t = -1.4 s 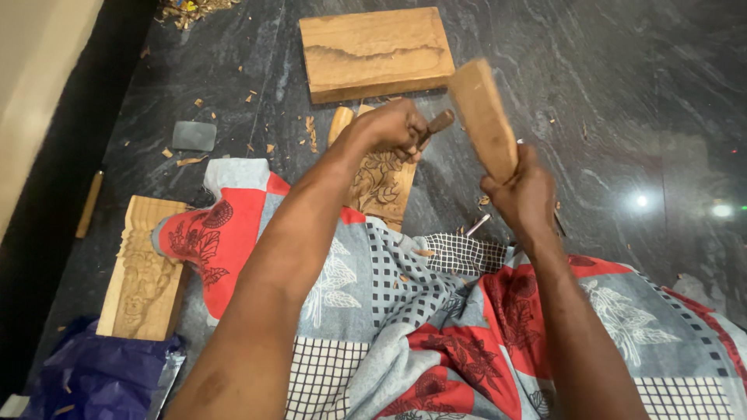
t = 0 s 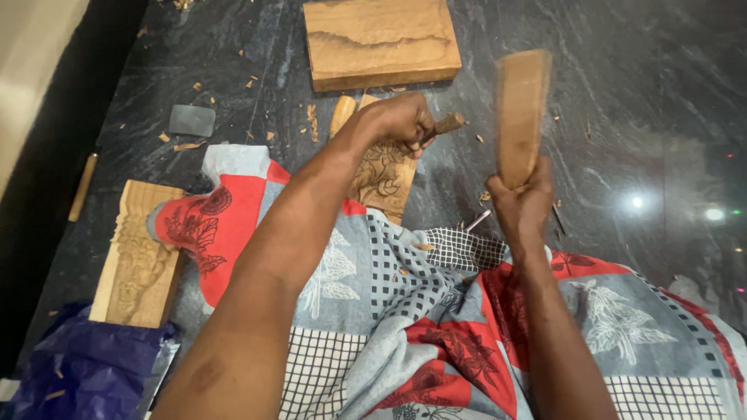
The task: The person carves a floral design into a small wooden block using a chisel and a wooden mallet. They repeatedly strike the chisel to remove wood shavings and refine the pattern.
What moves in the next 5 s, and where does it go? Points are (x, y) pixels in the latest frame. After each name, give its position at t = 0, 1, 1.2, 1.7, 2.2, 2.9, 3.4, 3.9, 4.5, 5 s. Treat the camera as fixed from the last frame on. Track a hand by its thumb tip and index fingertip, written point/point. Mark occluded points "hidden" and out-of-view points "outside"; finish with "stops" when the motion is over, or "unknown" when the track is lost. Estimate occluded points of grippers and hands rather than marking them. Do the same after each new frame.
flat wooden mallet: (521, 128) (510, 182) (510, 180) (499, 179) (502, 178) (504, 167) (425, 113) (515, 104) (463, 88) (460, 73)
thin chisel with dark brown handle: (434, 132) (393, 83) (376, 129) (388, 139) (365, 138) (380, 135) (385, 141) (373, 134) (374, 133) (384, 134)
left hand: (415, 148)/(420, 149) (399, 98)/(401, 93) (393, 137)/(392, 131) (402, 144)/(395, 141) (379, 143)/(374, 135) (390, 144)/(392, 144) (392, 149)/(392, 146) (387, 140)/(388, 140) (388, 138)/(388, 138) (394, 145)/(388, 141)
right hand: (495, 174)/(517, 160) (494, 224)/(513, 211) (488, 222)/(508, 207) (484, 224)/(504, 209) (487, 224)/(505, 210) (490, 214)/(515, 199) (461, 152)/(475, 129) (510, 154)/(547, 130) (475, 153)/(507, 120) (472, 136)/(502, 105)

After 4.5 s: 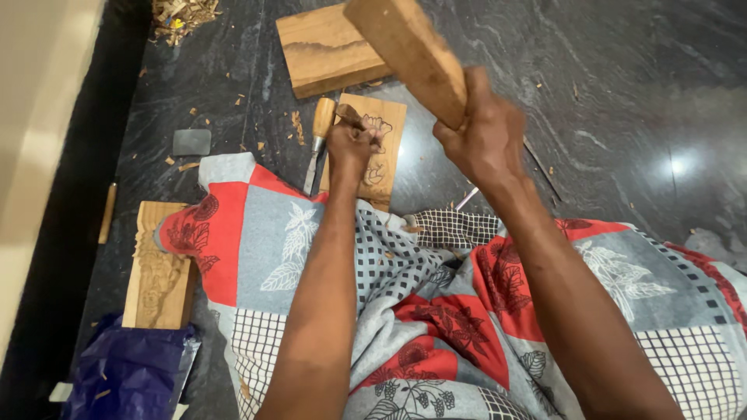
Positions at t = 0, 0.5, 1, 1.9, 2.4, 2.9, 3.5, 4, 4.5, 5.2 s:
flat wooden mallet: (418, 63) (407, 48) (489, 152) (471, 192) (470, 190) (468, 189) (470, 189) (468, 191) (468, 191) (478, 189)
thin chisel with dark brown handle: (360, 124) (368, 123) (333, 108) (339, 108) (344, 110) (362, 117) (364, 115) (361, 119) (367, 109) (429, 143)
left hand: (374, 127)/(374, 127) (379, 132)/(374, 129) (351, 103)/(349, 104) (351, 103)/(354, 105) (357, 109)/(358, 107) (372, 117)/(372, 117) (374, 116)/(372, 115) (370, 116)/(372, 119) (378, 107)/(378, 92) (472, 137)/(458, 135)
right hand: (441, 124)/(465, 87) (433, 108)/(453, 72) (475, 201)/(482, 195) (454, 216)/(459, 216) (452, 215)/(457, 215) (452, 214)/(457, 214) (452, 214)/(456, 213) (451, 215)/(456, 216) (452, 214)/(457, 214) (460, 212)/(466, 211)

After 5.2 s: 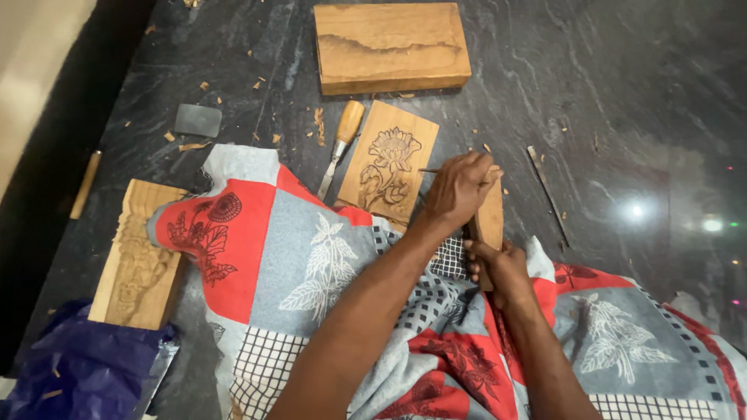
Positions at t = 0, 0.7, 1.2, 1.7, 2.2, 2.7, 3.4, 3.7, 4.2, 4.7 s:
flat wooden mallet: (490, 224) (514, 208) (544, 200) (501, 196) (502, 200) (539, 197) (616, 164) (584, 151) (557, 165) (557, 163)
thin chisel with dark brown handle: (453, 173) (444, 166) (444, 168) (444, 168) (441, 166) (447, 160) (444, 153) (444, 153) (441, 148) (440, 145)
left hand: (498, 175)/(485, 170) (482, 161)/(476, 159) (474, 164)/(472, 162) (472, 169)/(473, 169) (472, 169)/(472, 164) (479, 156)/(480, 153) (471, 153)/(470, 146) (469, 155)/(470, 146) (473, 145)/(474, 137) (470, 142)/(469, 115)
right hand: (469, 245)/(473, 243) (486, 239)/(492, 240) (501, 237)/(519, 230) (490, 235)/(514, 225) (488, 239)/(509, 228) (500, 233)/(524, 230) (536, 204)/(564, 205) (519, 192)/(542, 185) (515, 205)/(537, 200) (514, 202)/(537, 198)

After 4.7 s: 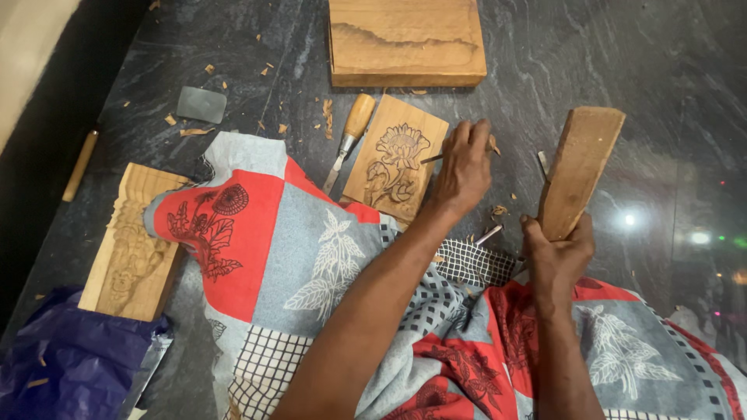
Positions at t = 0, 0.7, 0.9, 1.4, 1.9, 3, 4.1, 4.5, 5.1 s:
flat wooden mallet: (575, 180) (517, 123) (569, 85) (580, 112) (513, 219) (492, 226) stops
thin chisel with dark brown handle: (454, 152) (449, 142) (449, 141) (445, 135) (458, 155) (394, 110) (395, 138) (386, 144) (394, 143)
left hand: (485, 151)/(487, 124) (476, 136)/(478, 119) (478, 141)/(476, 120) (477, 132)/(484, 118) (494, 148)/(494, 137) (404, 98)/(400, 75) (409, 153)/(405, 151) (397, 151)/(392, 154) (401, 157)/(396, 151)
right hand: (528, 216)/(552, 214) (528, 155)/(548, 133) (527, 151)/(549, 125) (542, 167)/(566, 143) (489, 257)/(500, 254) (473, 257)/(482, 256) stops

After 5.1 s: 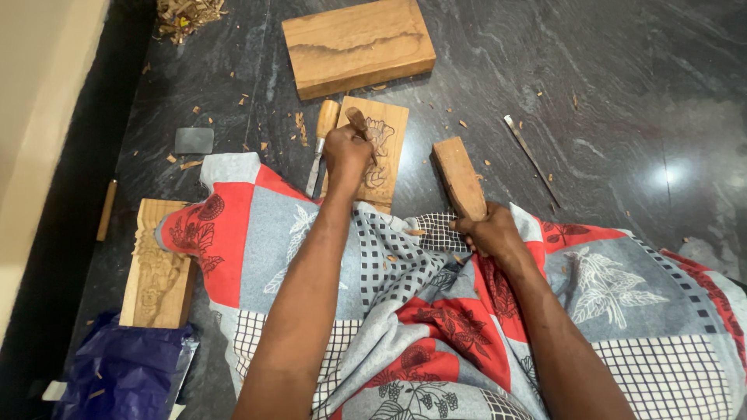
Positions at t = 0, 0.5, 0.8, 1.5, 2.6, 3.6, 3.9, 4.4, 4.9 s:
flat wooden mallet: (463, 188) (462, 187) (473, 172) (498, 147) (386, 90) (463, 61) (470, 51) (461, 59) (472, 68)
thin chisel with dark brown handle: (363, 132) (361, 128) (362, 130) (359, 128) (375, 130) stops
right hand: (452, 224)/(461, 218) (453, 225)/(463, 219) (462, 216)/(474, 201) (478, 199)/(493, 185) (435, 117)/(440, 87) (460, 111)/(493, 81) (461, 94)/(496, 61) (467, 117)/(490, 88) (476, 122)/(502, 95)

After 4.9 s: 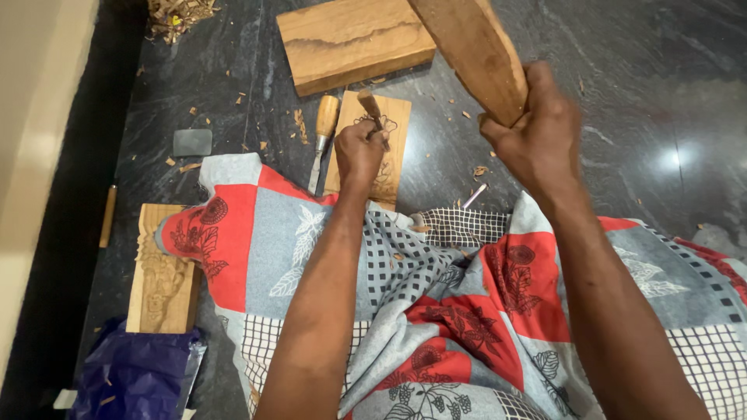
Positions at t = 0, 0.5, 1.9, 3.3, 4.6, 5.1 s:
flat wooden mallet: (480, 56) (506, 28) (497, 56) (480, 64) (427, 74) (470, 68)
thin chisel with dark brown handle: (376, 119) (377, 117) (374, 112) (369, 105) (391, 121) (380, 113)
left hand: (384, 133)/(382, 135) (383, 132)/(386, 133) (383, 130)/(387, 127) (379, 118)/(383, 117) (386, 135)/(392, 132) (385, 131)/(389, 129)
right hand: (484, 114)/(512, 85) (474, 61)/outside (498, 114)/(524, 82) (495, 122)/(518, 95) (462, 121)/(476, 93) (489, 127)/(510, 96)

